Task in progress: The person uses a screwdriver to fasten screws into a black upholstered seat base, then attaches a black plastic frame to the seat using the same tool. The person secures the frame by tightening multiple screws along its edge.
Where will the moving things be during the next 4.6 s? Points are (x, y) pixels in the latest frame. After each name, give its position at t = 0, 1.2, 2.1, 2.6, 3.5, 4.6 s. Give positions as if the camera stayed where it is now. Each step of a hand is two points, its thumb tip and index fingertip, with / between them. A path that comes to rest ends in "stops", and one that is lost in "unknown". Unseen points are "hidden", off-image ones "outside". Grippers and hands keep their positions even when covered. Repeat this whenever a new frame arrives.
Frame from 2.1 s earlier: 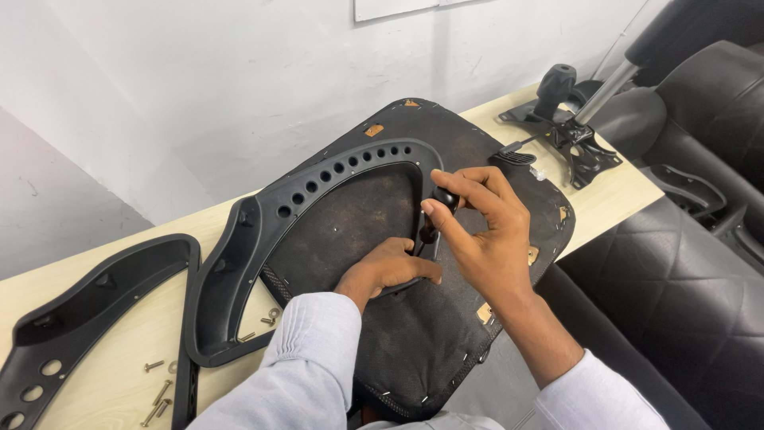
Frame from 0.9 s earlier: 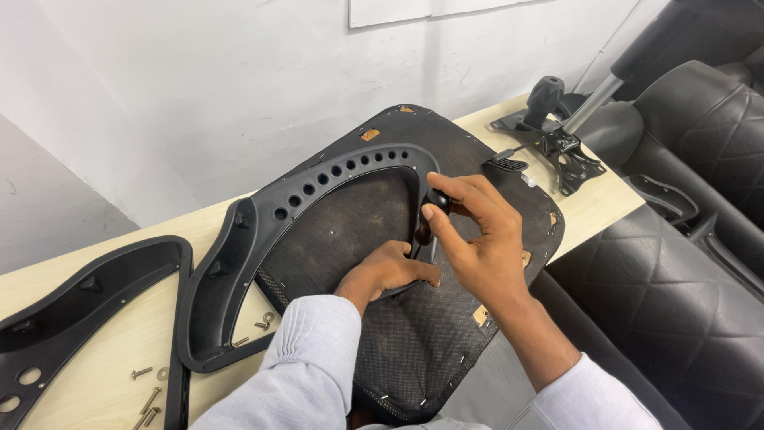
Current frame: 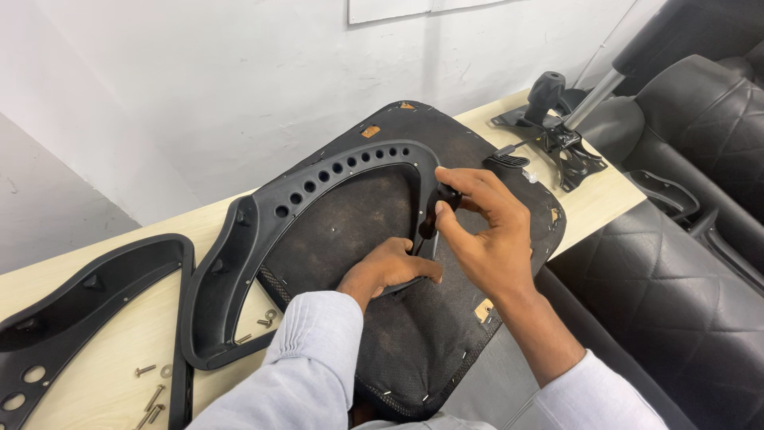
black-handled screwdriver: (436, 213) (425, 213) (423, 212) (418, 212) (414, 205) (419, 210)
left hand: (438, 284)/(418, 259) (437, 282)/(417, 257) (432, 286)/(405, 247) stops
right hand: (442, 205)/(438, 172) (413, 207)/(417, 178) (422, 204)/(418, 173) (417, 206)/(410, 176) (413, 196)/(408, 159) (417, 205)/(410, 170)

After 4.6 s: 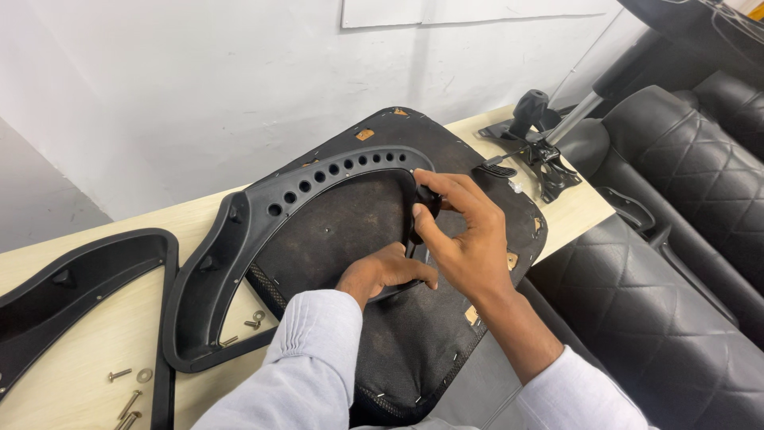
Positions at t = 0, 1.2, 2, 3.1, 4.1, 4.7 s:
black-handled screwdriver: (423, 213) (424, 214) (426, 217) (429, 211) (438, 208) (440, 210)
right hand: (420, 209)/(416, 174) (420, 215)/(415, 181) (411, 216)/(416, 186) (423, 213)/(421, 181) (431, 205)/(434, 168) (433, 206)/(431, 172)

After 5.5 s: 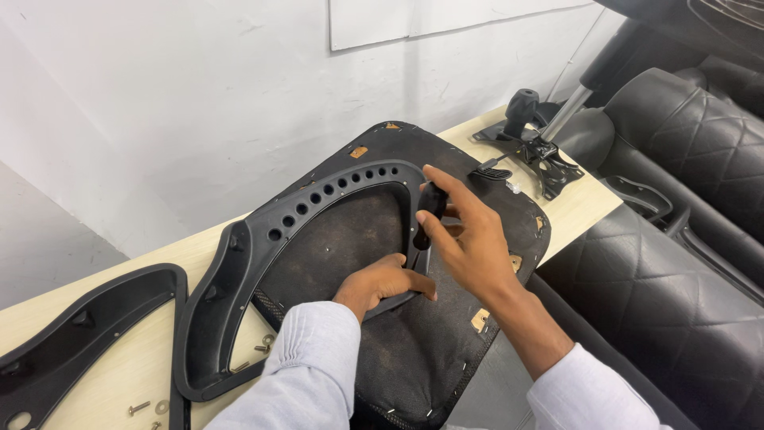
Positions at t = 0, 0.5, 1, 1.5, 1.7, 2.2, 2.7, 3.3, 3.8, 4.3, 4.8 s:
black-handled screwdriver: (427, 220) (452, 211) (452, 216) (456, 217) (457, 217) (454, 217) (458, 216) (458, 208) (461, 209) (463, 210) (457, 214)
left hand: (429, 301)/(399, 260) (429, 297)/(398, 258) (428, 299)/(399, 259) (427, 299)/(399, 261) (427, 299)/(398, 260) (428, 298)/(399, 261) (428, 278)/(415, 275) (409, 273)/(407, 273) (407, 273)/(404, 267) stops
right hand: (418, 215)/(424, 165) (449, 210)/(465, 162) (451, 218)/(465, 170) (454, 218)/(473, 171) (456, 218)/(472, 172) (452, 218)/(470, 171) (455, 218)/(473, 170) (456, 210)/(473, 164) (458, 209)/(477, 165) (460, 211)/(479, 166) (454, 215)/(471, 169)

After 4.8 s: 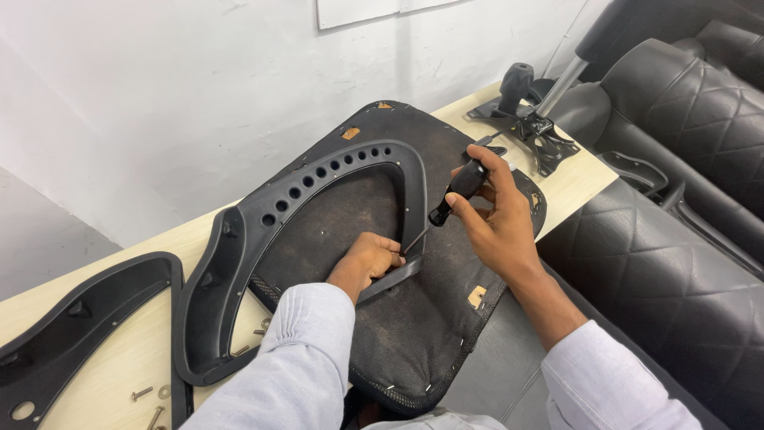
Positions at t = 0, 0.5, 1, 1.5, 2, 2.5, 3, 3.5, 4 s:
black-handled screwdriver: (454, 197) (453, 197) (455, 196) (453, 198) (453, 196) (453, 197) (453, 198) (458, 207) (461, 212)
right hand: (450, 198)/(468, 151) (449, 199)/(468, 151) (451, 196)/(469, 147) (447, 199)/(463, 150) (448, 198)/(466, 148) (448, 199)/(467, 152) (447, 199)/(467, 154) (453, 209)/(479, 165) (455, 212)/(484, 172)

